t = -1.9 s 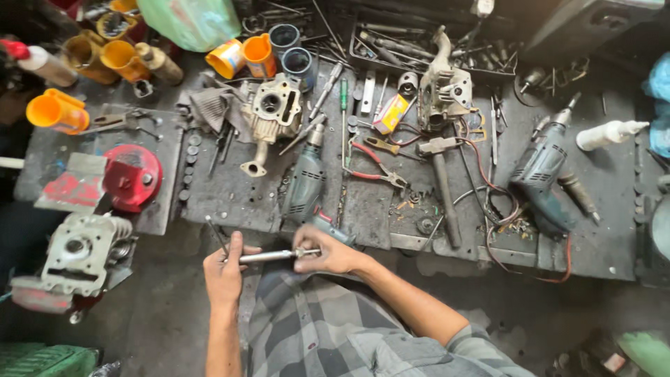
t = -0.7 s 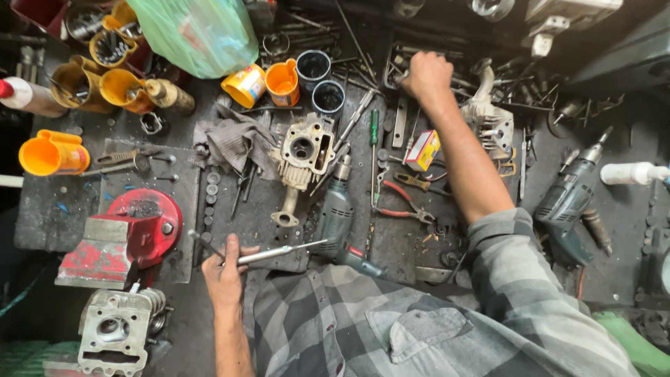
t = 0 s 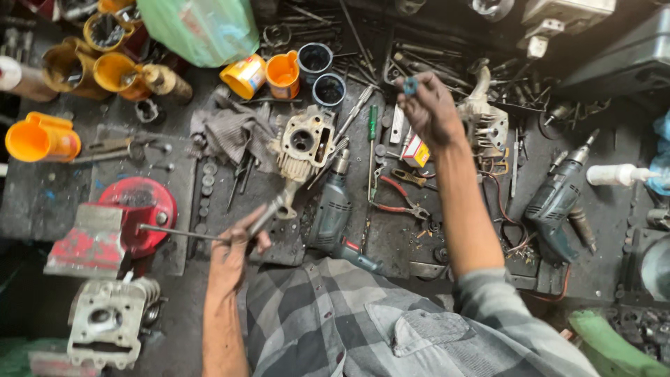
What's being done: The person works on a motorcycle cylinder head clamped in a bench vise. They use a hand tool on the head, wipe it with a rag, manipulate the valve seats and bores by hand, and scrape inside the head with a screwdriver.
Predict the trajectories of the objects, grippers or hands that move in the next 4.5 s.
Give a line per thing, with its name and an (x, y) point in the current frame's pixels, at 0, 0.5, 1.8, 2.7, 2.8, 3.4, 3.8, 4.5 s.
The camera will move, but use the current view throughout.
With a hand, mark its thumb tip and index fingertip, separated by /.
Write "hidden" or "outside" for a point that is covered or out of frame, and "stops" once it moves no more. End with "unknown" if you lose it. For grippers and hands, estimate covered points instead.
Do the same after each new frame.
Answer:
steel T-handle valve seat tool: (264, 218) (297, 231) (265, 332) outside outside outside outside outside
small blue valve seat cutter: (410, 87) (357, 178) (310, 272) outside outside outside outside (272, 376)
left hand: (243, 224)/(261, 213) (303, 239)/(294, 219) (273, 337)/(264, 322) outside outside outside outside outside
right hand: (421, 87)/(419, 83) (352, 190)/(350, 166) (308, 278)/(300, 271) outside outside outside outside outside/(279, 375)

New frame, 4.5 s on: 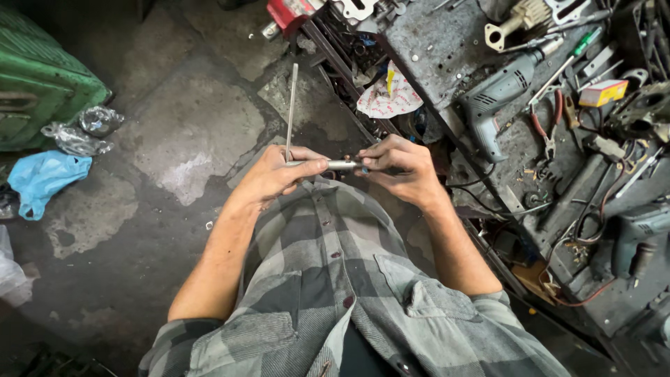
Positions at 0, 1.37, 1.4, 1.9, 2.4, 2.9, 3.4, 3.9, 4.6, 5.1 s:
steel T-handle valve seat tool: (325, 164) (317, 151) (316, 148) (323, 133) (358, 127) (357, 122) (338, 85) outside (397, 32) (387, 52)
small blue valve seat cutter: (364, 168) (356, 157) (355, 153) (357, 135) (395, 126) (394, 123) (379, 94) outside outside (369, 19)
left hand: (321, 167)/(326, 166) (295, 116)/(312, 139) (294, 114)/(312, 137) (291, 97)/(317, 122) (323, 92)/(344, 113) (323, 83)/(345, 110) (299, 40)/(330, 74) (397, 84)/(425, 48) (344, 6)/(343, 7) (355, 17)/(352, 19)
right hand: (361, 174)/(375, 168) (373, 133)/(369, 180) (373, 131)/(367, 177) (378, 109)/(376, 156) (405, 102)/(396, 145) (407, 99)/(406, 145) (408, 66)/(379, 106) (457, 17)/outside (412, 57)/(383, 19) (398, 76)/(387, 66)

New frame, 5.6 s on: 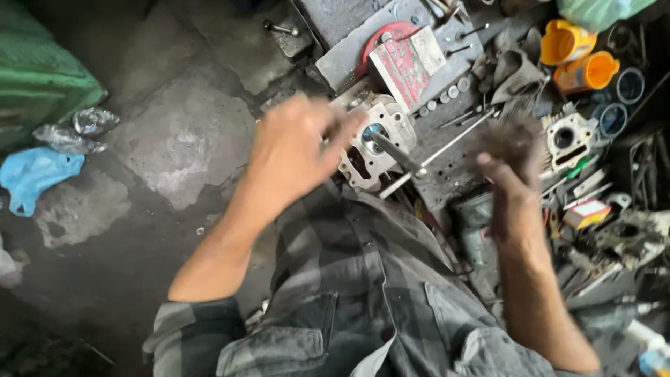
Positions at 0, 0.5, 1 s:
steel T-handle valve seat tool: (398, 155) (389, 168) (424, 195)
small blue valve seat cutter: (372, 134) (375, 138) (397, 165)
left hand: (367, 126)/(352, 122) (339, 221)/(322, 183) (514, 160)/(551, 131)
right hand: (476, 162)/(494, 108) (402, 175)/(404, 152) (432, 182)/(423, 185)

